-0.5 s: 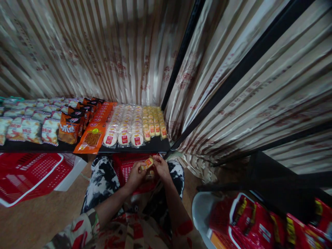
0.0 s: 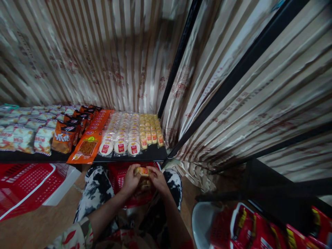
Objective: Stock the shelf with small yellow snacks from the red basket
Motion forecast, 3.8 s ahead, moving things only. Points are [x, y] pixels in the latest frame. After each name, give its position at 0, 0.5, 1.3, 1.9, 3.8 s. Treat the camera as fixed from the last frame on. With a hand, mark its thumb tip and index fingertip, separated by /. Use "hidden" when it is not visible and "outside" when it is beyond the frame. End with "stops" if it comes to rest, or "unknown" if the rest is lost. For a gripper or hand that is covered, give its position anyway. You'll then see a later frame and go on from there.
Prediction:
small yellow snack packet: [143, 171] [145, 168] [151, 157] [154, 152] [156, 142]
left hand: [137, 175]/[140, 167] [140, 169]/[145, 163] [148, 159]/[149, 151] [150, 159]/[152, 152] [155, 150]/[157, 145]
right hand: [149, 172]/[145, 168] [146, 175]/[146, 165] [151, 162]/[153, 158] [154, 153]/[156, 150] [158, 150]/[156, 144]

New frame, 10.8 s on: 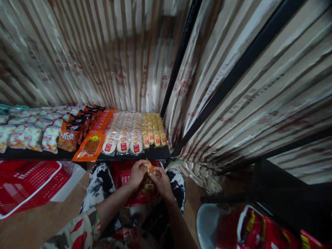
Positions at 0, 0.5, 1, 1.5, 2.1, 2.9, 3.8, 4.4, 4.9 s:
small yellow snack packet: [149, 167] [153, 162] [155, 146] [153, 143] [153, 141] stops
left hand: [148, 168]/[149, 164] [149, 161]/[153, 157] [148, 159]/[152, 150] [151, 153]/[153, 147] [153, 150]/[153, 145] [152, 154]/[153, 147] [151, 157]/[150, 146] stops
right hand: [150, 173]/[152, 171] [152, 166]/[153, 160] [153, 151]/[157, 146] [154, 150]/[156, 144] [154, 148]/[155, 143] [156, 145]/[156, 142] [153, 144]/[156, 141] [152, 144]/[155, 143] [154, 144]/[154, 144]

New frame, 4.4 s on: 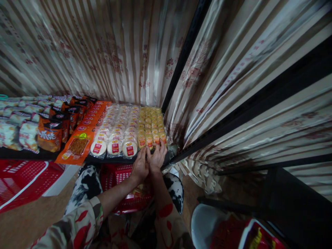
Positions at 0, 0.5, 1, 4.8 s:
left hand: [146, 162]/[147, 147] [145, 163]/[146, 149] [145, 165]/[148, 151] [121, 177]/[124, 180]
right hand: [149, 146]/[152, 145] [150, 147]/[151, 145] [150, 149]/[149, 145] [126, 187]/[123, 178]

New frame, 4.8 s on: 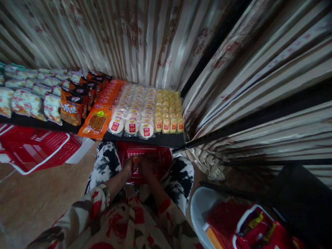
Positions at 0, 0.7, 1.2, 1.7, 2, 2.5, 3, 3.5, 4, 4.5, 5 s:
small yellow snack packet: [136, 161] [141, 159] [149, 156] [158, 150] [160, 146] [160, 138] [160, 129] stops
left hand: [134, 155]/[137, 158] [137, 159]/[142, 158] [144, 158]/[148, 157] [152, 155]/[155, 156] [156, 152]/[158, 153] [156, 151]/[158, 148] [157, 148]/[161, 139] [158, 147]/[162, 137] stops
right hand: [140, 164]/[137, 157] [148, 161]/[147, 153] [154, 158]/[154, 153] [158, 154]/[162, 148] [159, 152]/[164, 145] unknown

